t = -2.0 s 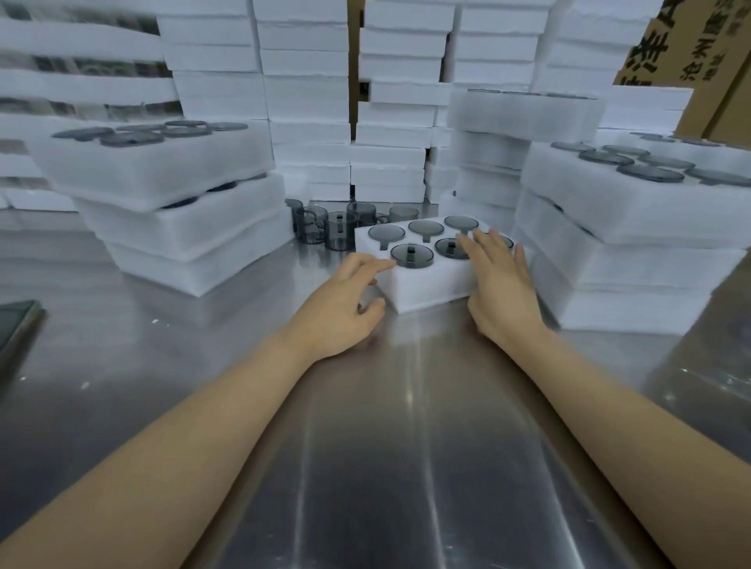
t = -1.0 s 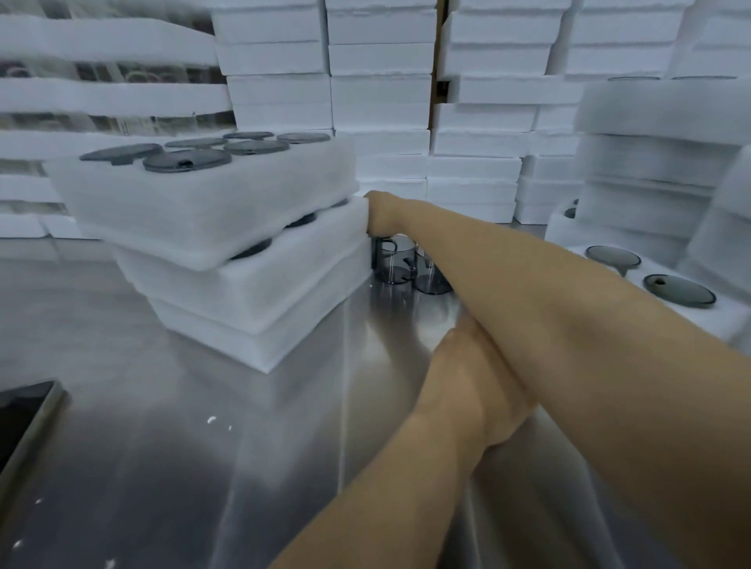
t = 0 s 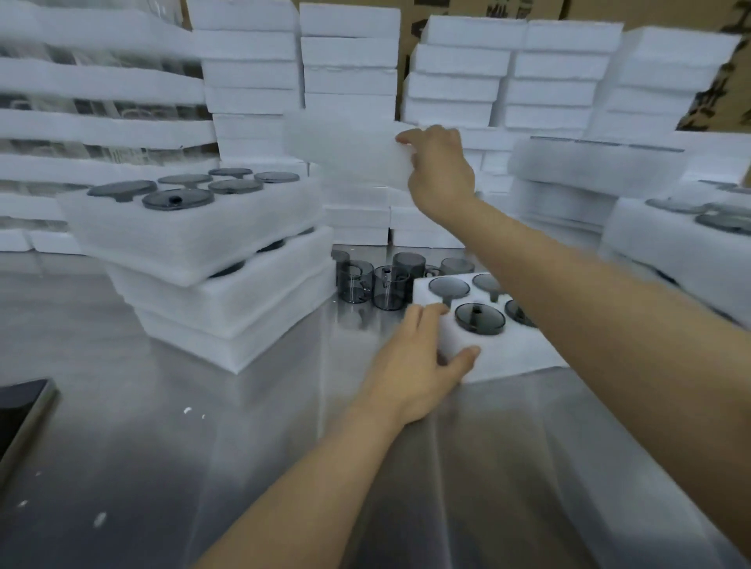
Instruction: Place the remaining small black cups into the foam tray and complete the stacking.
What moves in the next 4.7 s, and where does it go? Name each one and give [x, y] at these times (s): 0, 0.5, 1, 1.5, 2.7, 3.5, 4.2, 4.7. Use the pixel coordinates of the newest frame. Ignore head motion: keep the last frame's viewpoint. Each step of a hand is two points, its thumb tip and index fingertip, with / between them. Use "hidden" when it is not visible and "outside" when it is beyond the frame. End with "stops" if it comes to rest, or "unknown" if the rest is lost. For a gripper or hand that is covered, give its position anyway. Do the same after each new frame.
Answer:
white six-slot foam tray: [352, 148] [456, 368] [494, 406] [472, 411] [490, 417] [496, 418] [500, 424] [493, 414]
small smoky black glass cup: [390, 287] [390, 287] [390, 287] [390, 287] [459, 259] [433, 339] [412, 338] hidden
left hand: [474, 343]/[448, 308] [275, 310]/[314, 308] [399, 353]/[394, 316] [368, 322]/[373, 329] [397, 342]/[403, 355] [396, 333]/[405, 354] [380, 342]/[422, 370] [378, 342]/[409, 352]
right hand: [430, 161]/[402, 129] [639, 421]/[576, 389] [572, 373]/[565, 381] [595, 319]/[569, 298] [466, 238]/[473, 254] [408, 313]/[439, 323] [393, 328]/[411, 328] [398, 334]/[400, 324]

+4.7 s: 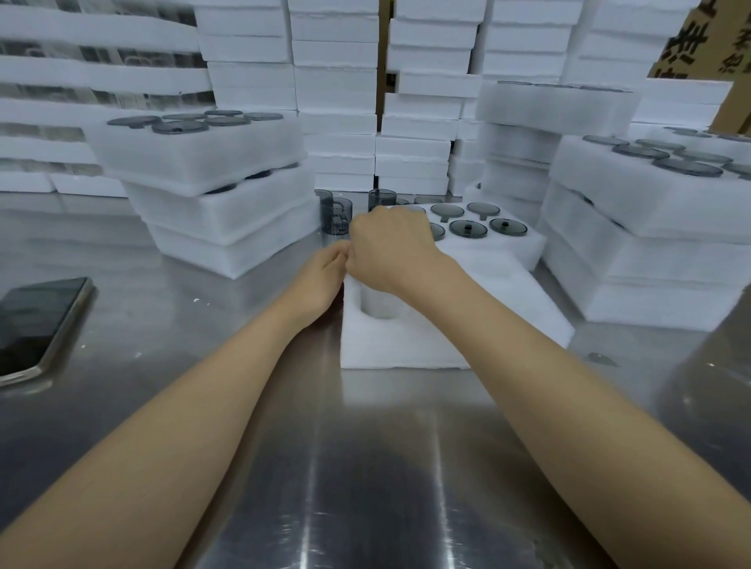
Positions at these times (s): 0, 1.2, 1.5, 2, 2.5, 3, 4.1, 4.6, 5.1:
white six-slot foam tray: [434, 307] [435, 311] [435, 310] [436, 310] [437, 309] [425, 317] [450, 309] stops
small smoky black glass cup: [337, 216] [337, 216] [337, 216] [337, 216] [337, 216] [335, 218] [444, 248] [441, 251] [434, 259]
left hand: [345, 253]/[369, 258] [351, 250]/[373, 249] [361, 235]/[380, 251] [360, 253]/[378, 243] [363, 248]/[375, 243] [359, 247]/[374, 245] [358, 248]/[357, 270] stops
right hand: [355, 236]/[359, 233] [400, 226]/[376, 220] [390, 242]/[372, 243] [384, 261]/[368, 249] [371, 212]/[376, 250] [339, 228]/[331, 221] [466, 257]/[453, 243] [447, 238]/[439, 224] [428, 267]/[431, 247]

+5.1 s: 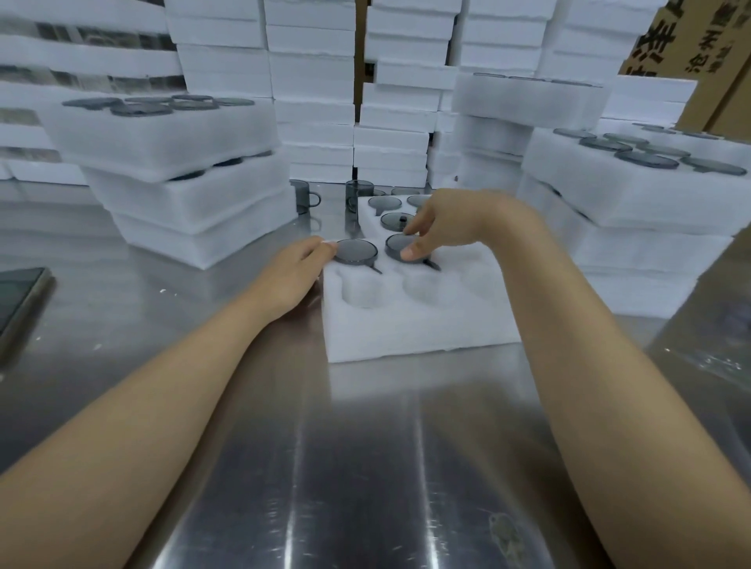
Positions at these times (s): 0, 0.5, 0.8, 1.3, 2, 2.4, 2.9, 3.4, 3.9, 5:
white six-slot foam tray: [424, 298] [423, 300] [423, 300] [425, 301] [418, 306] [419, 307] [409, 304] [415, 301] stops
small smoky black glass cup: [406, 191] [406, 191] [406, 191] [406, 191] [405, 161] [404, 141] [464, 214] [453, 234] [457, 235] [455, 246]
right hand: [401, 256]/[405, 237] [398, 261]/[400, 237] [397, 256]/[402, 241] [409, 148]/[408, 173] [380, 191]/[403, 201] [418, 149]/[403, 138] [463, 188]/[462, 169] [441, 200]/[454, 204] [434, 219]/[447, 202] [469, 243]/[464, 232]

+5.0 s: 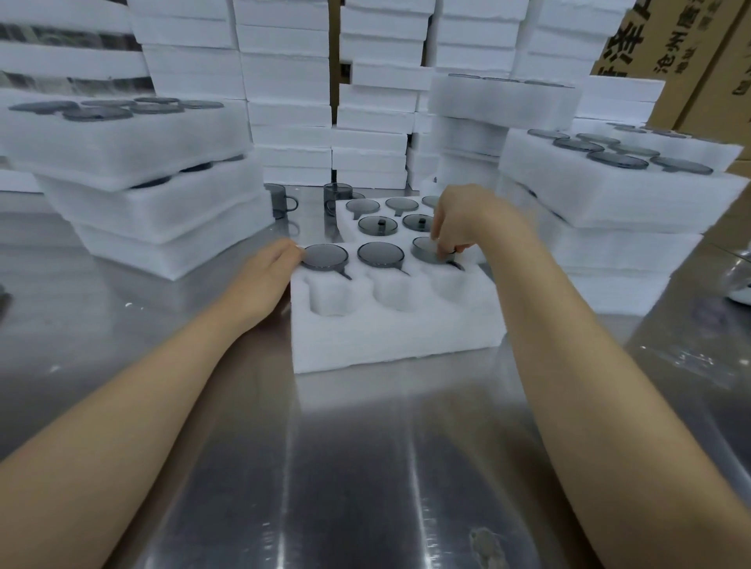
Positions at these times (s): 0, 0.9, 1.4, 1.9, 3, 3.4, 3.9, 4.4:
small smoky black glass cup: [361, 195] [361, 195] [347, 181] [330, 167] [329, 275] [332, 287] [331, 294] [333, 296]
left hand: [297, 242]/[298, 266] [298, 243]/[294, 269] [301, 241]/[297, 267] [299, 244]/[295, 268] [300, 244]/[318, 236] [307, 246]/[320, 245] [309, 245]/[320, 254] [309, 244]/[321, 253]
right hand: [447, 246]/[442, 234] [366, 174]/[355, 181] [329, 205]/[331, 209] [339, 181]/[329, 181] [322, 265]/[308, 246] [311, 293]/[314, 281] [312, 303]/[314, 273] [322, 277]/[323, 267]

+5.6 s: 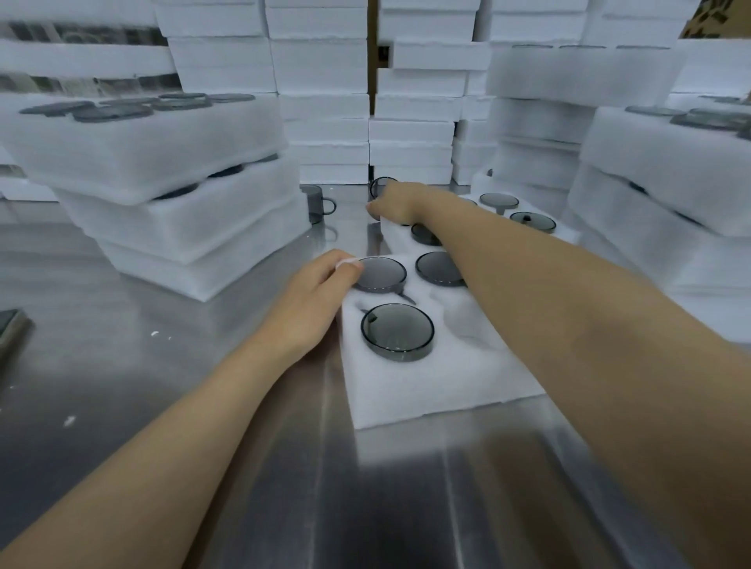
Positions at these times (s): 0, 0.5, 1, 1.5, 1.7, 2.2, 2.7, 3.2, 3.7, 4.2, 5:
small smoky black glass cup: [385, 191] [436, 171] [494, 234] [484, 305] [488, 304] [483, 307] [489, 315] [480, 323] stops
small smoky black glass cup: [313, 204] [313, 204] [313, 204] [313, 204] [313, 204] [313, 204] [313, 204] [313, 204] [313, 204] [313, 209] [458, 202]
right hand: [373, 205]/[386, 214] [446, 162]/[439, 146] [508, 246]/[503, 230] [526, 306]/[511, 303] [514, 267]/[481, 274] [494, 291]/[447, 279] [495, 337]/[457, 280] [482, 360]/[459, 305] [407, 209]/[386, 206] [333, 223]/[313, 211] [487, 134]/[479, 160]

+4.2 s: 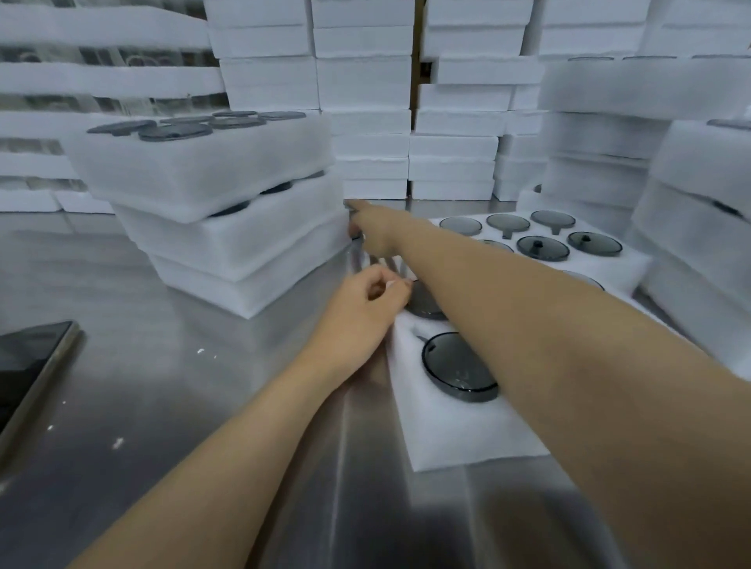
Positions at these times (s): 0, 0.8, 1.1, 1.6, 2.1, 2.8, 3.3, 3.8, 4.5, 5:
white six-slot foam tray: [505, 370] [520, 357] stops
small smoky black glass cup: [356, 225] [527, 226] [597, 231] [672, 308] [666, 341] [653, 344] [656, 344] [658, 341] [625, 345] [602, 333]
right hand: [374, 240]/[353, 227] [571, 152]/[554, 180] [574, 167]/[578, 224] [661, 334]/[666, 317] [658, 362]/[661, 353] [665, 352]/[647, 330] [658, 329]/[652, 321] [681, 344]/[678, 336] [596, 336]/[621, 333] [607, 315]/[612, 318]

